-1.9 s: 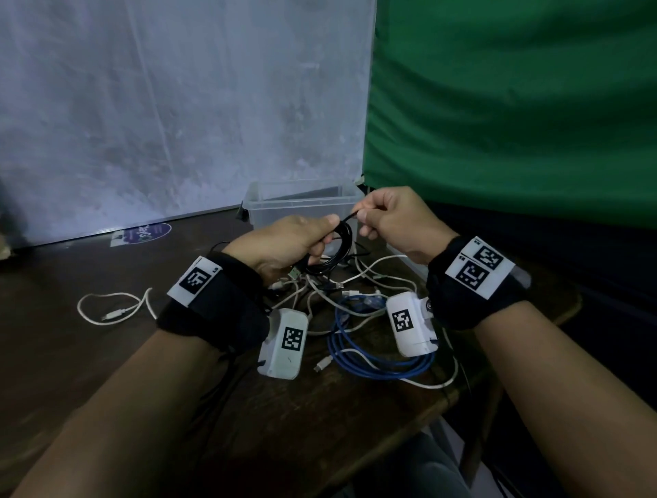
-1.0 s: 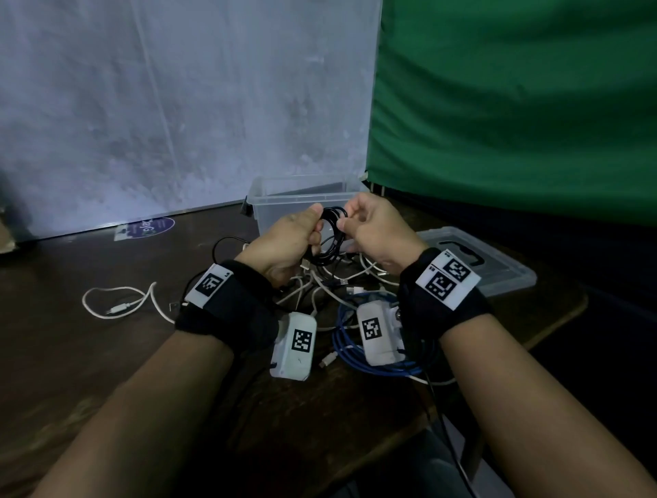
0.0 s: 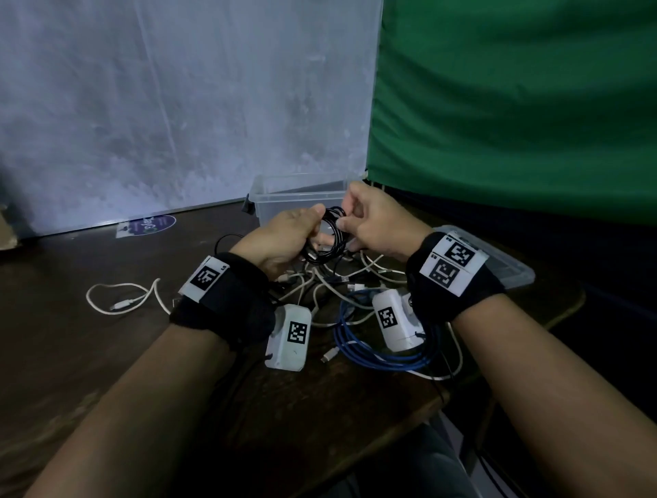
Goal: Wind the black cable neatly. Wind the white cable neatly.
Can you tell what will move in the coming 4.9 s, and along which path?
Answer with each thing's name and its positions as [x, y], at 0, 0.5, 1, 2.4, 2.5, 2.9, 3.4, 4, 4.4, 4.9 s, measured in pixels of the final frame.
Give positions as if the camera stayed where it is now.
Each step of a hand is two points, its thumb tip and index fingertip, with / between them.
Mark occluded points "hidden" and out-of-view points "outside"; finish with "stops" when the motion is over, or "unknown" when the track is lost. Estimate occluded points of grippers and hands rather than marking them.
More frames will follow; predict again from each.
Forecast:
black cable: [328, 235] [334, 222] [339, 223] [344, 225] [340, 230] [339, 280] [307, 360] [308, 369] stops
white cable: [327, 284] [327, 284] [327, 284] [327, 284] [327, 284] [327, 284] [310, 270] [317, 177] [301, 164] [354, 155]
left hand: [320, 200]/[318, 228] [322, 189]/[322, 214] [327, 192]/[329, 216] [332, 223]/[336, 218] [329, 223]/[334, 222] [303, 262]/[319, 264] [311, 264]/[307, 272] [289, 167]/[296, 178] [246, 138]/[257, 150] [318, 178]/[321, 155]
right hand: [337, 218]/[345, 213] [344, 208]/[354, 199] [346, 207]/[351, 202] [349, 212]/[342, 207] [345, 220]/[343, 216] [338, 264]/[344, 271] [308, 336]/[312, 344] [337, 232]/[355, 244] [368, 221]/[369, 235] [376, 173]/[373, 185]

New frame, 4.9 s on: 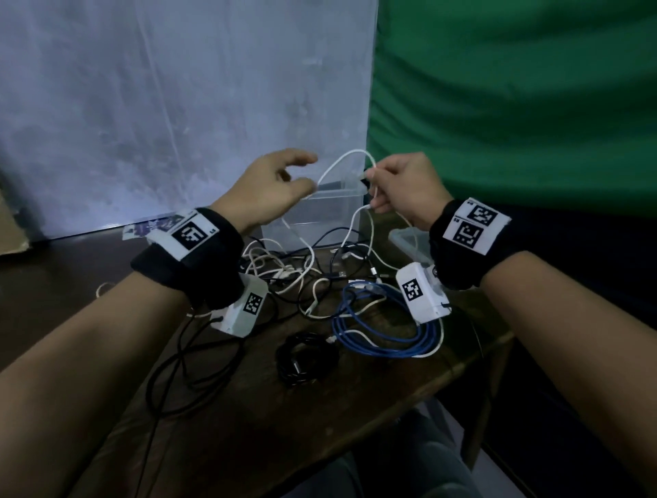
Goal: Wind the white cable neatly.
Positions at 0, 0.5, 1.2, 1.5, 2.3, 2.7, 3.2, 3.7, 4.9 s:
white cable: [347, 154] [341, 149] [338, 161] [355, 187] [344, 185] [378, 220] [342, 196] [382, 187] [372, 175]
left hand: [313, 177]/[315, 155] [303, 138]/[317, 153] [319, 177]/[295, 152] [345, 191]/[356, 181] [312, 196]/[313, 206] [352, 270]/[357, 277] [333, 190]/[324, 202] [349, 236]/[342, 243] [327, 184]/[329, 204]
right hand: [368, 171]/[367, 183] [362, 212]/[370, 223] [373, 187]/[361, 198] [360, 189]/[359, 211] [382, 170]/[385, 191] [397, 159]/[386, 163] [354, 196]/[358, 223] [405, 135]/[400, 151] [387, 159]/[399, 188]

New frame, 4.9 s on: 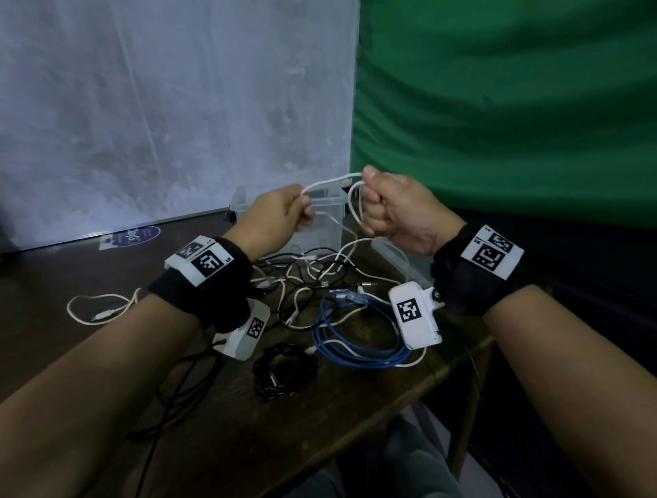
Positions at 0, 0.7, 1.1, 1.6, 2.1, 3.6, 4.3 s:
white cable: [349, 185] [375, 211] [350, 200] [378, 179] [389, 182] [363, 219] [355, 201]
left hand: [306, 194]/[308, 213] [345, 243]/[345, 256] [325, 190]/[327, 202] [334, 237]/[331, 251] [342, 248]/[344, 253] [303, 226]/[305, 239] [341, 232]/[331, 277]
right hand: [362, 169]/[375, 198] [381, 155]/[369, 173] [352, 185]/[360, 211] [386, 137]/[386, 161] [371, 181]/[374, 199] [379, 201]/[389, 211] [368, 176]/[370, 199]

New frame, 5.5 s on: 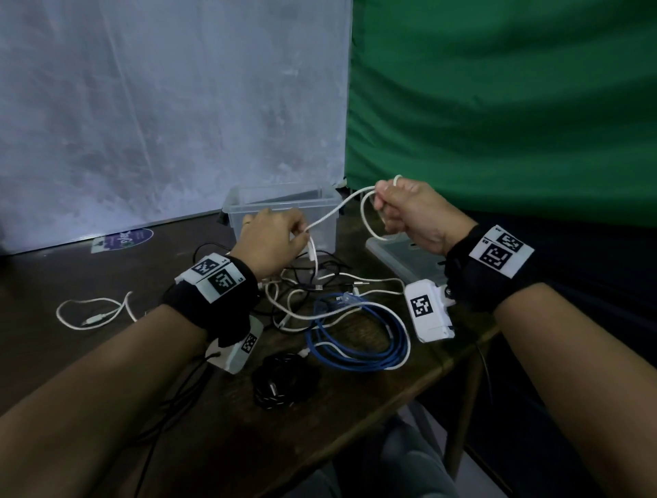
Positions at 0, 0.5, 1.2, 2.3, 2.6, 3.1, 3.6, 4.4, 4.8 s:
white cable: [364, 201] [373, 205] [344, 221] [349, 217] [341, 218] [321, 216] [326, 210] [336, 214] [338, 198]
left hand: [309, 229]/[305, 233] [299, 216]/[298, 221] [348, 224]/[358, 205] [327, 231]/[330, 238] [309, 204]/[311, 206] [329, 210]/[341, 222] [335, 239]/[332, 238] [295, 198]/[288, 202] [304, 205]/[297, 207]
right hand: [377, 184]/[377, 205] [385, 167]/[395, 195] [351, 175]/[367, 214] [357, 181]/[360, 199] [350, 186]/[350, 205] [337, 188]/[332, 199] [341, 177]/[335, 189] [345, 183]/[346, 199] [352, 161]/[353, 180]

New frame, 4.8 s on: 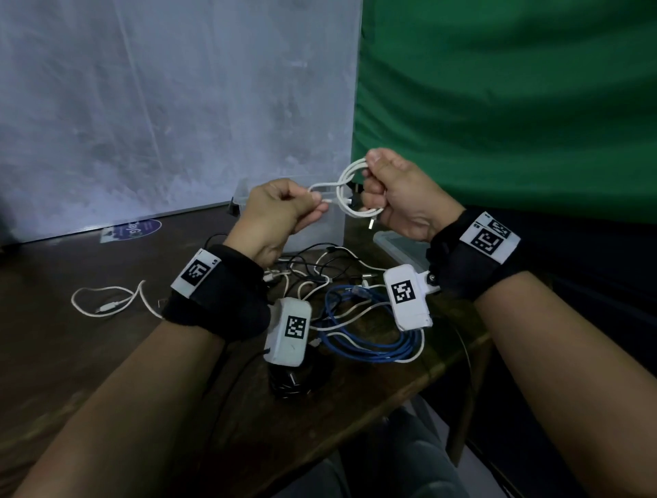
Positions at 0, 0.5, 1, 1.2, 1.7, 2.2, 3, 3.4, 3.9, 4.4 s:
white cable: [352, 190] [348, 189] [342, 196] [339, 201] [334, 212] [325, 211] [327, 220] [328, 217] stops
left hand: [318, 196]/[311, 198] [333, 198]/[350, 197] [317, 185]/[335, 199] [321, 189]/[340, 197] [318, 180]/[328, 203] [310, 178]/[314, 202] [315, 203]/[316, 227] [315, 193]/[319, 214] [316, 181]/[321, 204] [318, 186]/[331, 203]
right hand: [368, 153]/[368, 172] [370, 157]/[366, 169] [357, 166]/[358, 179] [352, 171]/[352, 184] [341, 188]/[334, 195] [340, 224]/[336, 213] [342, 206]/[344, 207] [333, 216]/[345, 209] [344, 183]/[336, 191] [342, 196]/[331, 200]

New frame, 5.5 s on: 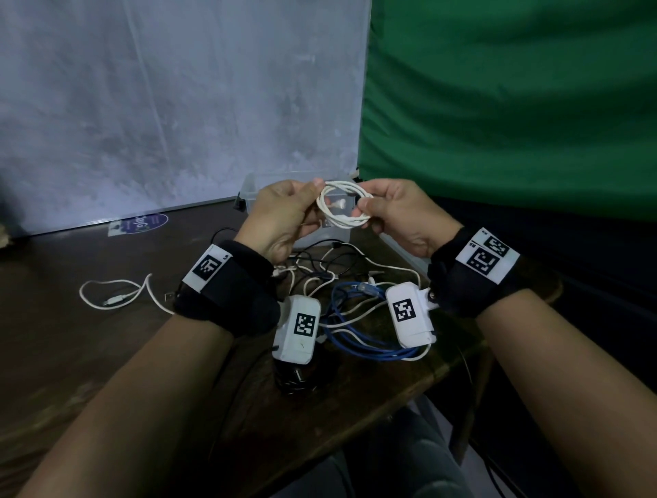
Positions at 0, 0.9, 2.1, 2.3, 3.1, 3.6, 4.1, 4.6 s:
white cable: [344, 203] [351, 214] [348, 226] [353, 214] [341, 199] [334, 198] [334, 197] [344, 194]
left hand: [324, 180]/[321, 192] [340, 204]/[339, 204] [327, 205]/[332, 217] [327, 201]/[332, 210] [329, 210]/[329, 214] [320, 209]/[322, 215] [322, 210]/[328, 214] [332, 201]/[324, 196]
right hand: [358, 204]/[345, 194] [343, 194]/[346, 203] [346, 208]/[349, 219] [349, 196]/[351, 211] [343, 180]/[341, 189] [336, 181]/[342, 193] [336, 179]/[338, 187] [346, 175]/[344, 185]

